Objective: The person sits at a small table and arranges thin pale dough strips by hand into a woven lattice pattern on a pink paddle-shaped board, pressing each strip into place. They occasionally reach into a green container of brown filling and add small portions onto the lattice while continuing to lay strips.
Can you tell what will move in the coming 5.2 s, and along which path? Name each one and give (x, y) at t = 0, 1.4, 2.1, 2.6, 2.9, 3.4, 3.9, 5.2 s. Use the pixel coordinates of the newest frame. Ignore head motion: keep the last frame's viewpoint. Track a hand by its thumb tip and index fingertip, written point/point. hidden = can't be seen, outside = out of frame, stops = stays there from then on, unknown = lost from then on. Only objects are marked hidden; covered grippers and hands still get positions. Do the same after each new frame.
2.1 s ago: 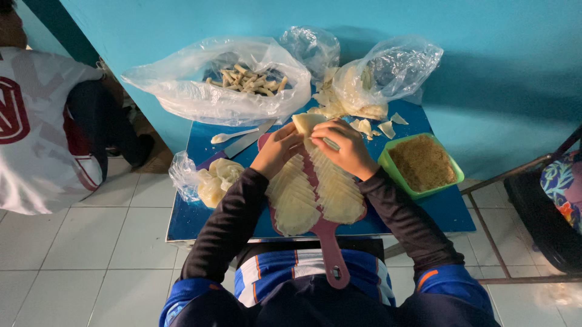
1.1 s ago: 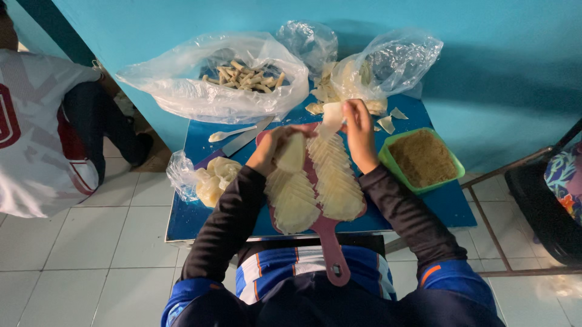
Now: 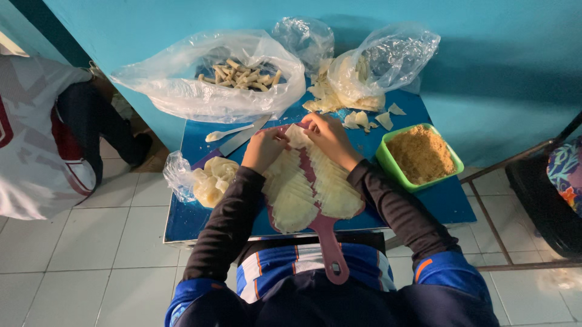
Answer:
stack of pale dough wrappers: (276, 160) (295, 133) (297, 124) (296, 131) (283, 138) (279, 150) (274, 157) (279, 151)
thin pale dough wrapper: hidden hidden hidden (303, 124) (325, 115) (299, 129) (296, 138) (298, 139)
left hand: (286, 141)/(286, 139) (293, 134)/(290, 106) (288, 133)/(296, 122) (286, 134)/(290, 125) (275, 125)/(287, 123) (289, 130)/(290, 121) (282, 139)/(280, 131) (284, 118)/(292, 120)
right hand: (305, 131)/(306, 122) (305, 132)/(299, 119) (301, 140)/(301, 132) (315, 121)/(311, 120) (339, 101)/(334, 102) (313, 119)/(305, 116) (305, 140)/(307, 131) (305, 132)/(305, 127)

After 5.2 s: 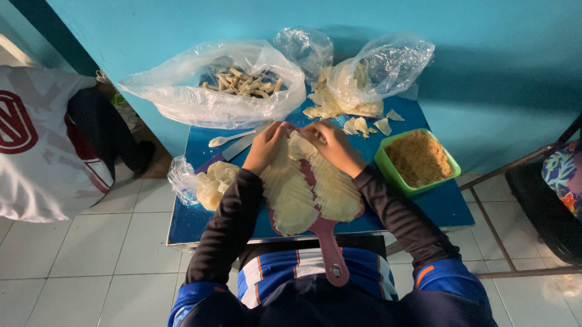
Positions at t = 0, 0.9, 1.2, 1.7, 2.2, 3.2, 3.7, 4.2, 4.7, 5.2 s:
stack of pale dough wrappers: (280, 156) (299, 134) (298, 134) (301, 136) (298, 136) (276, 164) (277, 169) stops
left hand: (285, 124)/(293, 127) (297, 138)/(297, 132) (299, 139)/(298, 134) (292, 132)/(296, 133) (287, 128)/(291, 127) (289, 146)/(289, 147) (289, 155)/(290, 149) (290, 155)/(292, 151) (292, 154)/(290, 152) (289, 147)/(288, 154)

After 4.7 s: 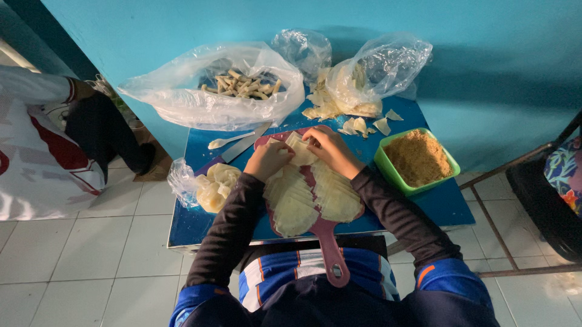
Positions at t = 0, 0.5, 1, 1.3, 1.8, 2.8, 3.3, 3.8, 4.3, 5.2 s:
stack of pale dough wrappers: (276, 170) (272, 170) (274, 172) (274, 172) (273, 168) (297, 138) (298, 133) (295, 129) (293, 139) (281, 163)
left hand: (292, 155)/(291, 152) (289, 147)/(288, 155) (289, 163)/(278, 156) (288, 163)/(280, 158) (285, 147)/(288, 140) (296, 144)/(292, 133) (288, 136)/(293, 128) (284, 128)/(289, 123) (283, 141)/(287, 132) (294, 150)/(299, 143)
right hand: (308, 148)/(307, 140) (307, 148)/(305, 141) (307, 148)/(306, 141) (307, 148)/(306, 140) (306, 143)/(306, 138) (307, 139)/(304, 133) (307, 141)/(302, 135) (304, 141)/(304, 136) (323, 120)/(316, 122) (315, 132)/(310, 137)

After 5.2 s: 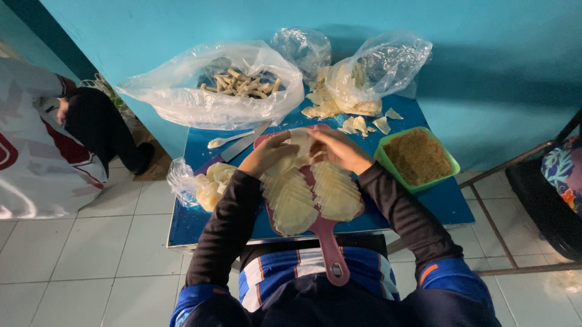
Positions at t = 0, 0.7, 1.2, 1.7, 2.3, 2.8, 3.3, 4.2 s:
stack of pale dough wrappers: (280, 163) (274, 173) (274, 173) (270, 168) (276, 153) (283, 147) (301, 132) (298, 129)
thin pale dough wrapper: (301, 140) (301, 158) (301, 158) (300, 158) (301, 159) (301, 159) hidden hidden
left hand: (294, 149)/(299, 142) (288, 162)/(291, 152) (288, 160)/(294, 157) (283, 145)/(288, 149) (280, 132)/(288, 128) (281, 135)/(293, 119) (297, 144)/(297, 126) (289, 138)/(296, 125)
right hand: (314, 131)/(309, 136) (311, 158)/(312, 144) (311, 159)/(312, 147) (311, 153)/(314, 149) (314, 153)/(314, 150) (303, 146)/(300, 136) (310, 137)/(307, 117) (304, 147)/(303, 138)

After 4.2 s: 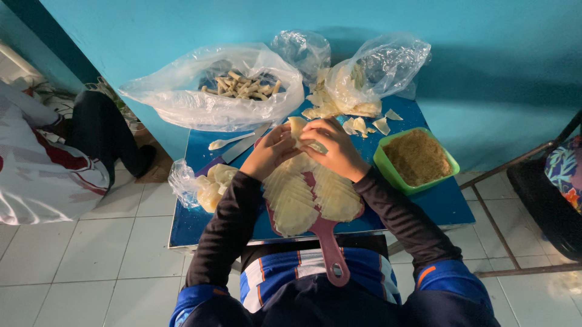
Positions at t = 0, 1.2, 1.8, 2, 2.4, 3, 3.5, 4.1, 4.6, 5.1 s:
stack of pale dough wrappers: (298, 131) (281, 164) (279, 168) (278, 168) (280, 170) (280, 173) (280, 166) (304, 134) (297, 142) (285, 141)
thin pale dough wrapper: hidden (314, 137) (303, 142) (305, 142) (305, 157) (306, 162) (307, 163) (307, 163) hidden hidden
left hand: (290, 140)/(296, 127) (293, 133)/(307, 140) (296, 148)/(301, 137) (294, 148)/(292, 132) (294, 165)/(291, 151) (295, 168)/(298, 159) (295, 143)/(299, 131) (298, 146)/(298, 138) (301, 149)/(293, 142) (279, 132)/(285, 125)
right hand: (304, 149)/(304, 139) (322, 126)/(318, 126) (317, 137)/(311, 136) (317, 138)/(317, 142) (315, 159)/(316, 147) (316, 162)/(316, 153) (311, 147)/(316, 145) (309, 141)/(311, 128) (306, 140)/(310, 134) (312, 138)/(318, 134)

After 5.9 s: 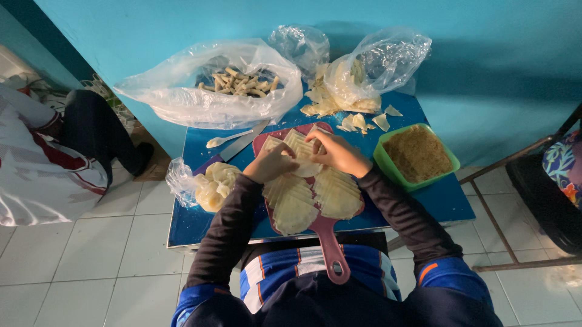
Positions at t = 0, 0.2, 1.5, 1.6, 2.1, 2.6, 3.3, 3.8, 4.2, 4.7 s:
stack of pale dough wrappers: (277, 174) (277, 175) (289, 148) (291, 146) (300, 131) (299, 141) (281, 162) (279, 169) (277, 179) (278, 183)
thin pale dough wrapper: hidden hidden hidden hidden hidden hidden (312, 141) (309, 147) (308, 169) (309, 173)
left hand: (297, 165)/(292, 156) (296, 167)/(293, 159) (281, 143)/(289, 122) (288, 149)/(291, 120) (295, 142)/(297, 137) (282, 137)/(293, 132) (282, 137)/(295, 138) (297, 158)/(298, 158) (294, 173)/(292, 163) (296, 179)/(299, 171)
right hand: (312, 159)/(308, 142) (313, 160)/(309, 142) (304, 151)/(293, 136) (300, 158)/(291, 139) (308, 138)/(310, 121) (310, 133)/(313, 129) (313, 134)/(316, 130) (315, 135)/(317, 133) (314, 162)/(316, 153) (314, 168)/(314, 162)

